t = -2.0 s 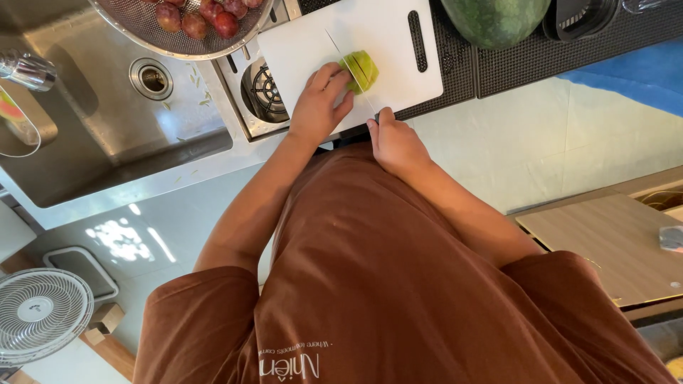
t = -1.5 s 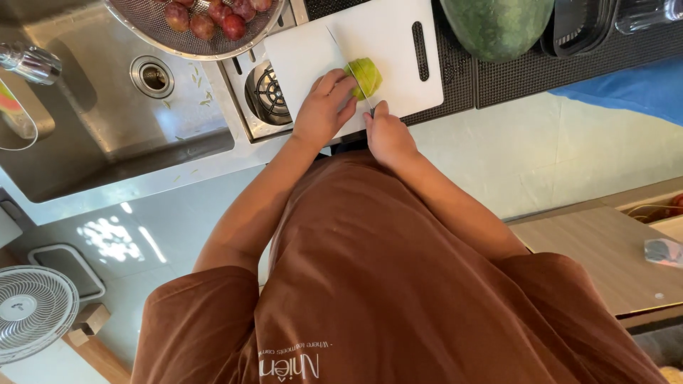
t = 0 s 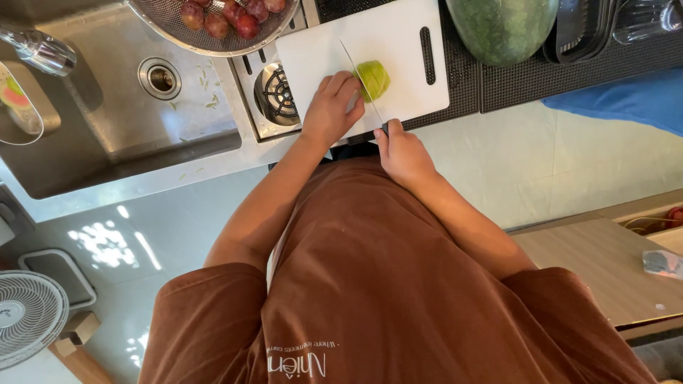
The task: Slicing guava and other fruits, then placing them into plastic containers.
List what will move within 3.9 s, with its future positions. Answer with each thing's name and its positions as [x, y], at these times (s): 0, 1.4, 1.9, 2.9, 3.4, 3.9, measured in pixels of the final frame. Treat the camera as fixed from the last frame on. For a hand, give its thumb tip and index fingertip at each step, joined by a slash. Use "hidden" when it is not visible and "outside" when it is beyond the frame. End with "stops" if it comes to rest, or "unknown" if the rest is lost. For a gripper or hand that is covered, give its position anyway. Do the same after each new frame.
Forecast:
black-handled kitchen knife: [366, 91] [364, 88] [379, 115] [423, 67] stops
sliced pink guava half: [371, 81] [373, 79] [372, 80] [384, 83] [386, 89] [309, 98]
black plastic tray: [581, 28] [581, 28] [581, 28] [581, 28] outside [437, 75]
left hand: [359, 101]/[358, 85] [361, 98]/[361, 85] [362, 98]/[360, 86] [392, 91]/[389, 69] [398, 111]/[391, 66] [297, 104]/[303, 105]
right hand: [377, 132]/[390, 136] [372, 124]/[386, 126] [390, 154]/[404, 154] [504, 86]/[507, 89] [583, 52]/[578, 67] [473, 122]/[465, 128]

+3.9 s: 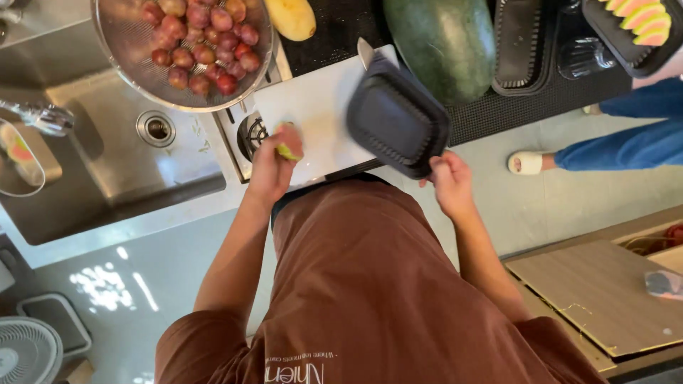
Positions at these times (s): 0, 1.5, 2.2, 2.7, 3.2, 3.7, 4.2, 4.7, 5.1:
sliced pink guava half: [287, 144] [303, 138] [308, 134] [297, 137] [302, 135] [301, 132] [306, 129] stops
black plastic tray: [397, 119] [330, 133] [300, 135] [254, 135] stops
left hand: [276, 149]/[281, 150] [291, 156]/[297, 121] [282, 139]/[271, 95] [276, 153]/[287, 122] [279, 146]/[288, 123] [283, 152]/[294, 120] [285, 149]/[294, 118] [293, 146]/[304, 117] [293, 144]/[304, 116]
right hand: [436, 159]/[431, 164] [298, 135]/[306, 121] [294, 125]/[313, 120] [284, 134]/[302, 126] [289, 133]/[312, 123] [289, 131]/[308, 120] [298, 125]/[322, 116] [302, 127]/[321, 117] [306, 120]/[329, 115]

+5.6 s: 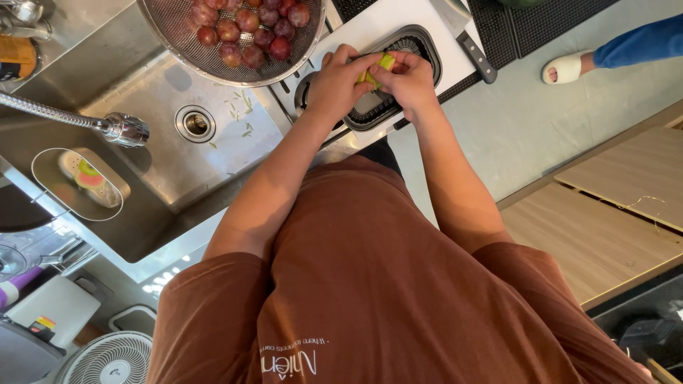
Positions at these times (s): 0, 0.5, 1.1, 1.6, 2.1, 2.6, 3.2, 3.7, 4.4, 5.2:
sliced pink guava half: [378, 68] [376, 69] [379, 62] [383, 60] [385, 60] [389, 56] [379, 65] [367, 65] stops
black plastic tray: [388, 77] [388, 77] [388, 77] [388, 77] [388, 77] [388, 77] [388, 77] [394, 80] [413, 66] [436, 50]
left hand: [370, 88]/[379, 55] [367, 88]/[378, 54] [374, 79]/[375, 55] [382, 74]/[384, 39] [382, 73]/[392, 47] [386, 69]/[389, 44] [367, 85]/[359, 51] [332, 118]/[326, 100] [337, 93]/[330, 81] [346, 82]/[340, 71]
right hand: [375, 68]/[381, 57] [378, 68]/[383, 57] [381, 56]/[394, 52] [382, 52]/[397, 51] [390, 53]/[397, 51] [402, 40]/[414, 51] [409, 50]/[423, 46] [438, 99]/[442, 100] [592, 23]/[578, 32] [569, 5]/[552, 20]

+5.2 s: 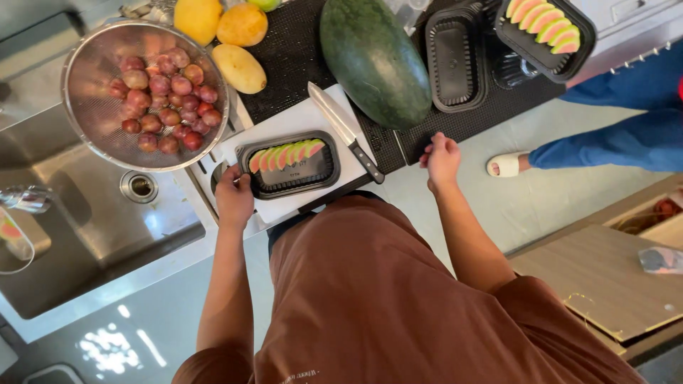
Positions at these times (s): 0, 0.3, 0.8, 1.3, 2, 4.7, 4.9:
sliced pink guava half: [285, 156] [276, 159] [275, 163] [319, 157] [479, 127] [563, 167] [563, 167]
black plastic tray: [288, 165] [283, 169] [283, 173] [335, 171] [492, 136] [552, 173] [552, 173]
black plastic tray: [455, 60] [448, 65] [476, 126] [496, 141] [566, 186] outside outside
left hand: [246, 174]/[244, 165] [240, 181]/[240, 171] [238, 187]/[240, 175] [271, 171]/[273, 158] [454, 94]/[463, 92] [493, 298]/[492, 293] [531, 346]/[529, 341]
right hand: [440, 132]/[432, 140] [448, 102]/[446, 115] [476, 166]/[473, 174] [508, 177]/[502, 183] [558, 230]/[550, 235] unknown

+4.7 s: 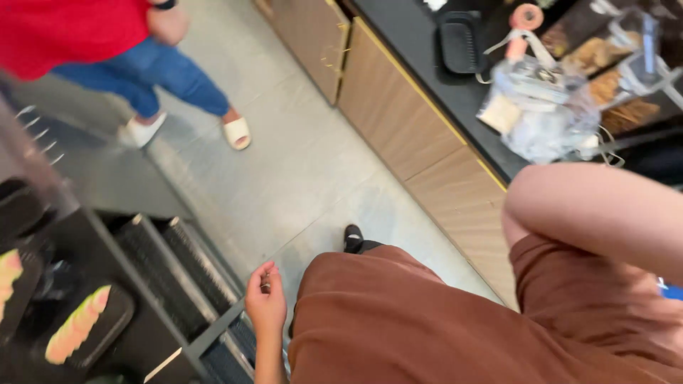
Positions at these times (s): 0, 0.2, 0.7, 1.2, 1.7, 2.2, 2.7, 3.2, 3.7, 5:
black plastic tray: [460, 45] [460, 45] [460, 45] [427, 33] outside outside outside [399, 86] [170, 330] outside
black plastic tray: hidden hidden hidden hidden [421, 44] [419, 32] [397, 48] [404, 81] [404, 81] hidden
left hand: [275, 268]/[273, 263] [314, 208]/[312, 205] [383, 127]/[381, 128] [397, 93]/[390, 90] [421, 41]/[415, 44] [430, 40]/[415, 36] [393, 47]/[387, 58] [336, 128]/[361, 137] [170, 346]/[180, 326] outside

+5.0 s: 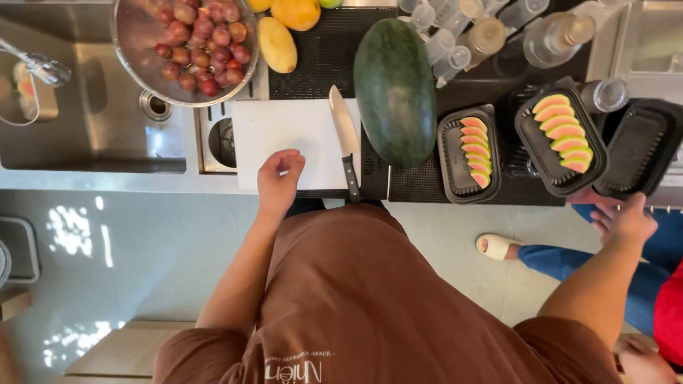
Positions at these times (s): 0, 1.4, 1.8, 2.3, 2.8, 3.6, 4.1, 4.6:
black plastic tray: [638, 147] [527, 117] [527, 117] [527, 117] [527, 117] [527, 117] hidden hidden
whole green guava: [330, 2] [278, 111] [203, 125] [219, 110] [281, 90] [303, 45] [289, 47] [289, 47]
pale yellow oblong mango: [276, 45] [276, 45] [276, 45] [276, 45] [276, 45] [248, 27] [72, 141] [89, 112]
left hand: [300, 157]/[297, 153] [286, 132]/[280, 81] [218, 144]/[194, 100] [211, 128]/[214, 91] [233, 112]/[236, 75] [256, 56]/[257, 18] [44, 115]/[74, 116] [67, 89]/[97, 95]
right hand: [635, 191]/[621, 199] [286, 144]/[296, 120] [211, 126]/[210, 121] [229, 105]/[237, 113] [255, 94]/[274, 72] [287, 69]/[299, 55] [29, 2]/outside unknown

